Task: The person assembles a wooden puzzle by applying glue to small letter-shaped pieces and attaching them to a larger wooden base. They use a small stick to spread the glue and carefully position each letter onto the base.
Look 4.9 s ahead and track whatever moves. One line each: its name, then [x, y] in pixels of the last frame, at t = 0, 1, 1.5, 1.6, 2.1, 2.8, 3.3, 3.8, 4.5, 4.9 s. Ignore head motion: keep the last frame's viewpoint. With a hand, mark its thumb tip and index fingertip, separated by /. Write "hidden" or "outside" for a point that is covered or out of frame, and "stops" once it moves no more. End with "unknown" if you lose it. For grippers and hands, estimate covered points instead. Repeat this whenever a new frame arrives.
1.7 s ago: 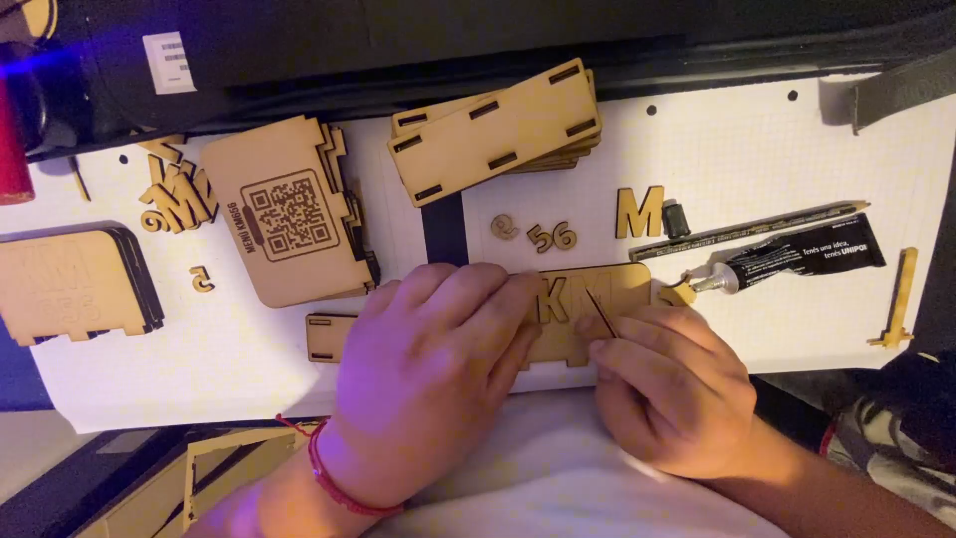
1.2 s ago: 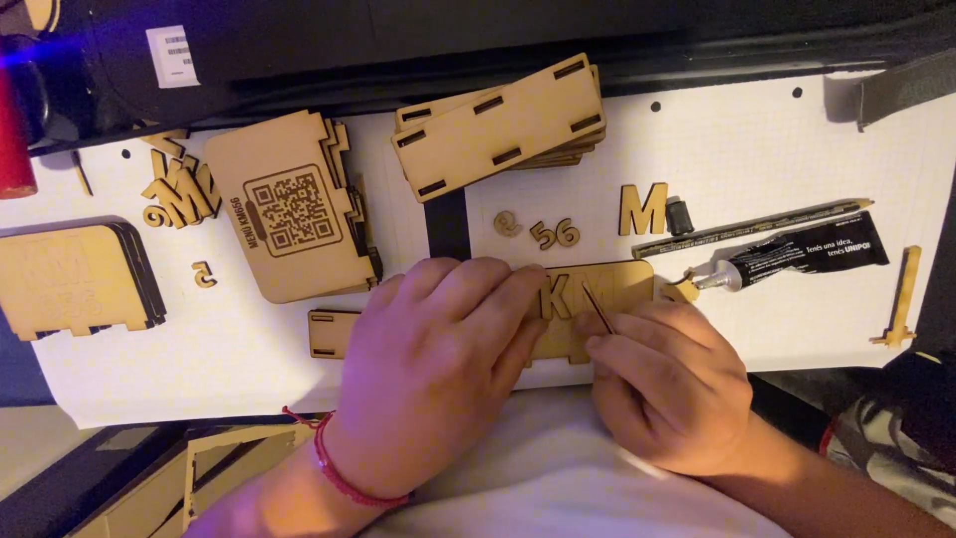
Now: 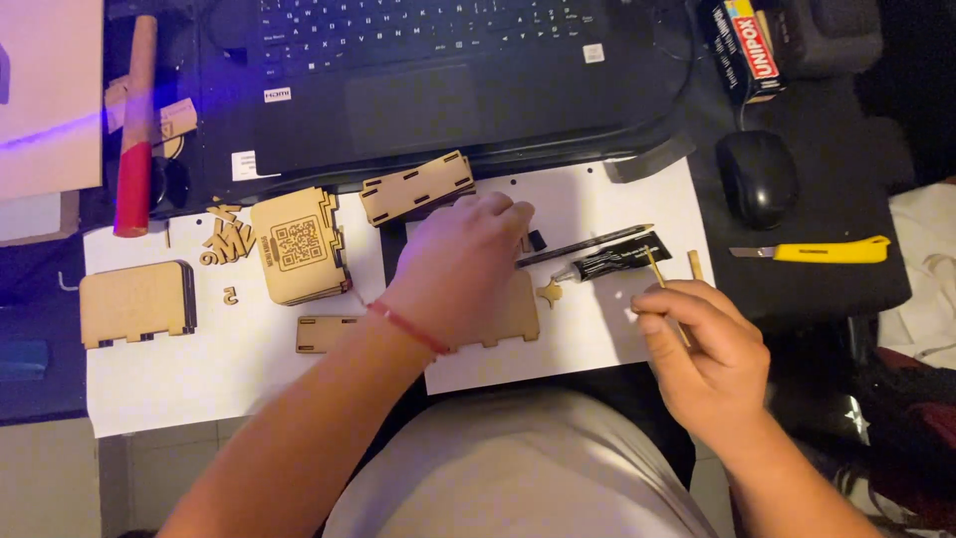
wooden letter M: hidden [547, 347] [533, 342] [516, 343] [467, 341] [453, 340] [463, 303] [492, 290] [454, 317] [458, 317]
thin wooden glue stick: [660, 279] [599, 244] [598, 244] [598, 242] [593, 244] [600, 243] [616, 255] [574, 306] [578, 302] [573, 310]
black glue tube: [615, 259] [596, 271] [596, 275] [596, 274] [585, 277] [584, 275] [593, 273] stops
left hand: [504, 249]/[512, 240] [537, 365]/[540, 338] [526, 355]/[529, 333] [513, 358]/[518, 329] [456, 361]/[485, 320] [449, 362]/[472, 324] [449, 312]/[491, 285] [477, 295]/[521, 281] [444, 327]/[483, 299] [435, 330]/[483, 295]
right hand: [645, 312]/[640, 299] [594, 277]/[589, 270] [596, 276]/[594, 273] [596, 276]/[595, 273] [598, 283]/[594, 283] [599, 280]/[595, 280] [623, 295]/[607, 280] [594, 334]/[585, 329] [599, 327]/[585, 318] [591, 337]/[577, 311]

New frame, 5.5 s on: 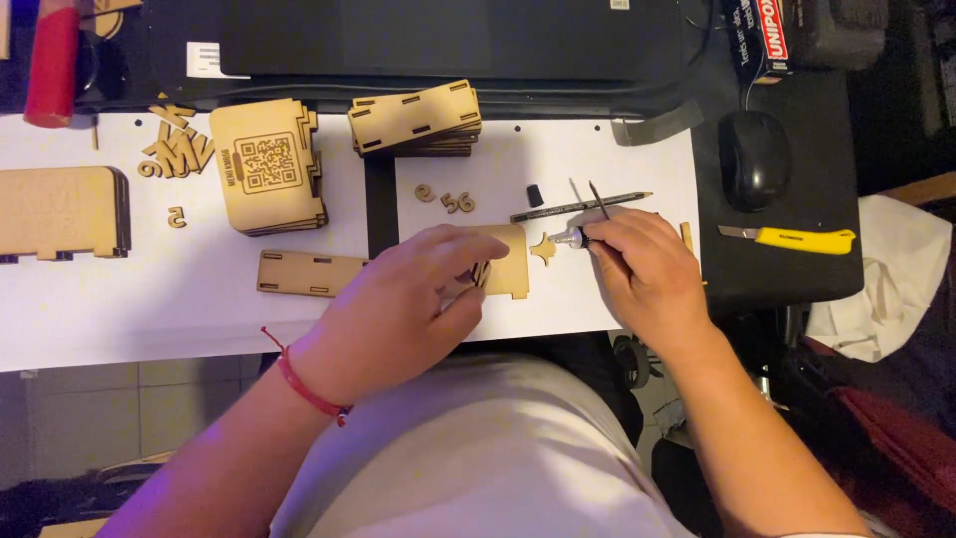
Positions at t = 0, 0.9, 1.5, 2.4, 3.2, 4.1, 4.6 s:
wooden letter M: [480, 273] [497, 254] [462, 269] [469, 279] hidden hidden hidden
thin wooden glue stick: [599, 202] [568, 277] [554, 265] [598, 262] [573, 288] [564, 268] [570, 277]
black glue tube: [589, 236] [616, 240] stops
left hand: [467, 292]/[502, 254] [492, 270]/[525, 233] [449, 285]/[489, 241] [454, 303]/[490, 248] [479, 291]/[514, 249] [522, 255]/[523, 249] [530, 250]/[525, 256]
right hand: [595, 243]/[589, 232] [589, 323]/[561, 304] [575, 307]/[543, 279] [615, 300]/[596, 287] [573, 303]/[552, 295] [596, 299]/[567, 296] [597, 300]/[575, 279]

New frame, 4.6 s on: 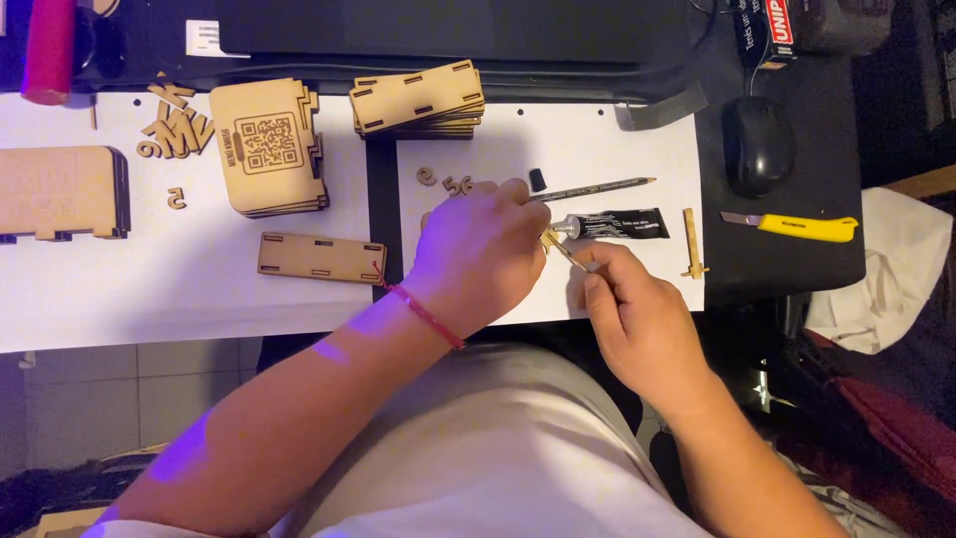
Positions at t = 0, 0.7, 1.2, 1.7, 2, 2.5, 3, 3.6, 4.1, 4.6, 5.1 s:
left hand: [531, 232]/[526, 238] [525, 233]/[526, 234] [527, 235]/[529, 230] [529, 229]/[528, 233] [528, 231]/[528, 234] [525, 234]/[524, 237] [530, 236]/[527, 235] [533, 231]/[529, 236] [584, 211]/[576, 204] [592, 196]/[584, 213] [599, 203]/[589, 205]
right hand: [599, 282]/[576, 261] [612, 273]/[604, 275] [598, 275]/[596, 280] [584, 283]/[588, 289] [593, 267]/[583, 285] [597, 268]/[580, 293] [599, 264]/[584, 285] [596, 268]/[578, 284] [594, 262]/[573, 285] [595, 270]/[578, 288] [609, 277]/[592, 288]

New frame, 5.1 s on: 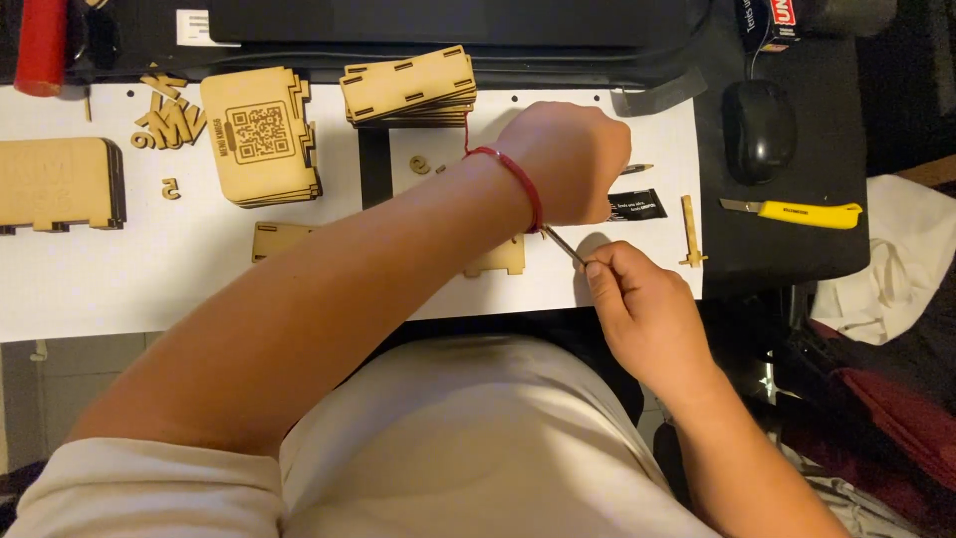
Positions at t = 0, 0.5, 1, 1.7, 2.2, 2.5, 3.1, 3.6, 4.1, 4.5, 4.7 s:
wooden letter M: hidden hidden hidden [495, 156] [521, 242] [519, 223] [505, 235] [520, 264] [556, 233] [609, 281] [609, 274]
thin wooden glue stick: [565, 247] [566, 242] [564, 243] [634, 234] [628, 260] [662, 246] [674, 197] outside outside [696, 256] [705, 251]
left hand: [593, 190]/[583, 192] [573, 184]/[567, 194] [574, 189]/[575, 195] [515, 185]/[545, 143] [536, 289]/[541, 210] [510, 270]/[526, 195] [482, 244]/[499, 216] [489, 267]/[482, 250] [543, 271]/[517, 160] [574, 344]/[590, 191] [582, 328]/[595, 189]
right hand: [602, 265]/[586, 277] [592, 271]/[594, 271] [585, 268]/[583, 262] [657, 266]/[646, 272] [659, 292]/[637, 309] [691, 284]/[664, 292] [715, 245]/[671, 261] outside/[940, 151] outside [786, 307]/[757, 295] [790, 296]/[771, 269]

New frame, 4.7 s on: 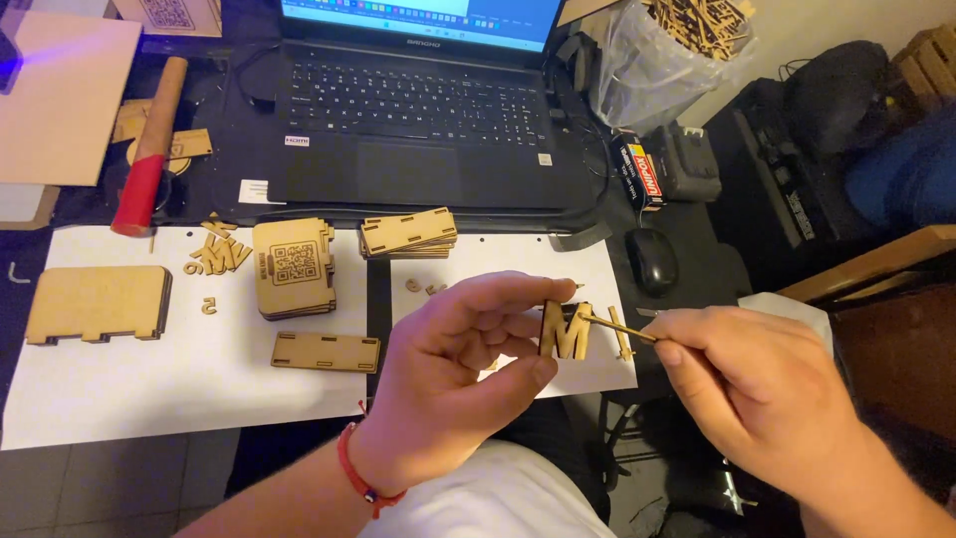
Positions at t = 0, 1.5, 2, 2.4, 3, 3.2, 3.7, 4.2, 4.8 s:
thin wooden glue stick: [618, 329] [619, 337] [627, 340] [626, 360] [638, 326] [628, 368] [631, 323] [629, 336] [626, 336]
left hand: [554, 362]/[554, 288] [552, 363]/[539, 281] [544, 363]/[537, 282] [549, 368]/[550, 291] [548, 374]/[551, 291] [545, 373]/[544, 286] [548, 379]/[544, 281] stops
right hand: [666, 350]/[655, 337] [662, 361]/[646, 345] [679, 360]/[667, 344] [684, 373]/[672, 346] [693, 340]/[686, 321] [688, 382]/[666, 356] [685, 341]/[678, 322] [680, 347]/[675, 327] [676, 351]/[669, 329]

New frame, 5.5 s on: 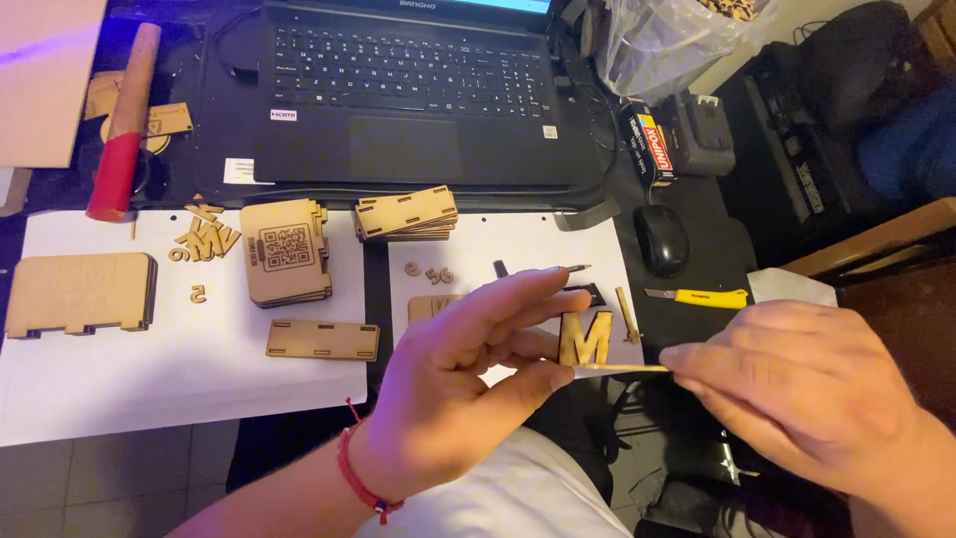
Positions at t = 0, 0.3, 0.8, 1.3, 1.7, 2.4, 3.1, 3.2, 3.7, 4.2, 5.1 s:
wooden letter M: [584, 338] [584, 339] [584, 338] [577, 315] [584, 310] [572, 304] [585, 316] [586, 318] [587, 321] [585, 327] [579, 319]
thin wooden glue stick: [626, 368] [636, 360] [682, 334] [625, 358] [618, 345] [650, 338] [613, 334] [612, 333] [607, 333] [633, 325] [625, 341]
left hand: [565, 381]/[559, 276] [565, 381]/[559, 283] [565, 376]/[567, 299] [553, 337]/[567, 296] [557, 330]/[572, 297] [556, 339]/[545, 264] [562, 351]/[546, 251] [563, 354]/[545, 249] [574, 359]/[540, 256] [561, 361]/[531, 254] [556, 356]/[520, 244]
right hand: [689, 386]/[671, 355] [691, 369]/[675, 346] [734, 349]/[717, 337] [669, 399]/[653, 387] [661, 388]/[644, 377] [692, 374]/[666, 369] [663, 378]/[649, 356] [658, 370]/[647, 351] [648, 375]/[638, 354] [682, 363]/[677, 343] [679, 372]/[669, 352]

